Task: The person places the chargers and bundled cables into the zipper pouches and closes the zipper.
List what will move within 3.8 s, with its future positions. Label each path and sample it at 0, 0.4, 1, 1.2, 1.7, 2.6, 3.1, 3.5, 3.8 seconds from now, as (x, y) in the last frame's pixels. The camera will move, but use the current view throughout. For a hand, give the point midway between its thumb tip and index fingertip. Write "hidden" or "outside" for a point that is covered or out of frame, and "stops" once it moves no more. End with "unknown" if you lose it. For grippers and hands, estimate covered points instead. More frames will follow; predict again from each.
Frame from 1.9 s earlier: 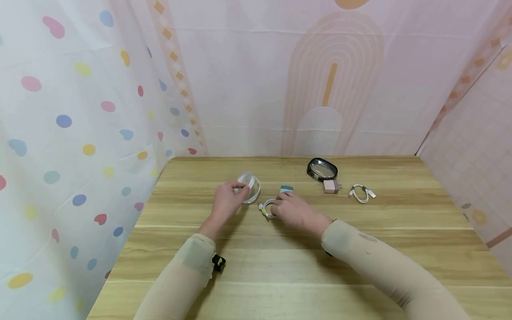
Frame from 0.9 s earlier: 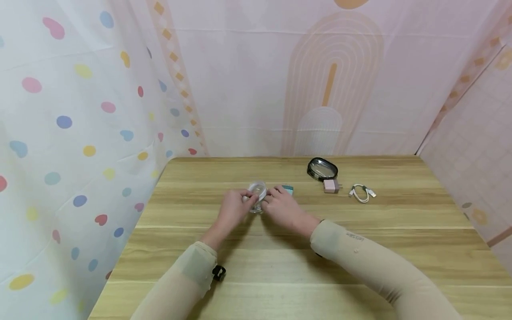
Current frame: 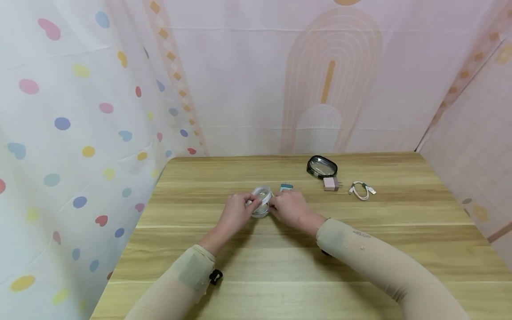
right hand: (259, 208) (255, 212) (255, 211) (256, 211) (256, 210) (262, 213) (263, 214) (264, 209) (274, 187)

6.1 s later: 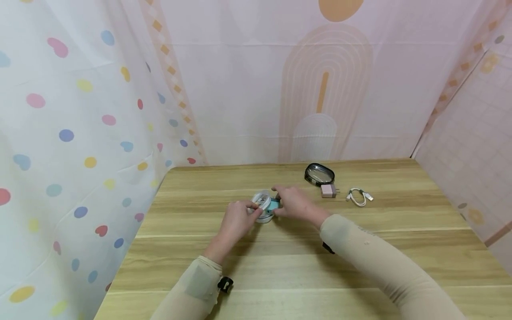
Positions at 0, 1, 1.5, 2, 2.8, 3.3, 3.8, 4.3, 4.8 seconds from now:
teal charger: (273, 206) (267, 204) (265, 203) stops
left hand: (250, 209) (249, 207) (250, 208) (249, 208) (256, 213) (257, 217) (256, 219) (252, 216) (250, 217)

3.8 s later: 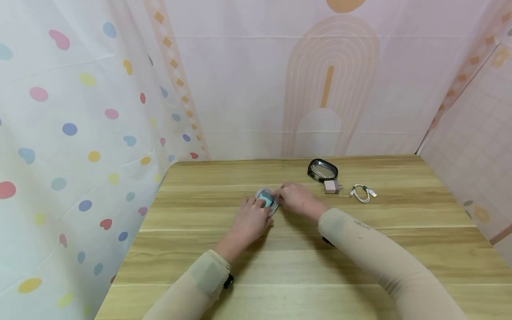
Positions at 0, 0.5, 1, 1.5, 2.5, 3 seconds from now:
right hand: (262, 196) (264, 199) (262, 205) (260, 207) (257, 190) (265, 196)

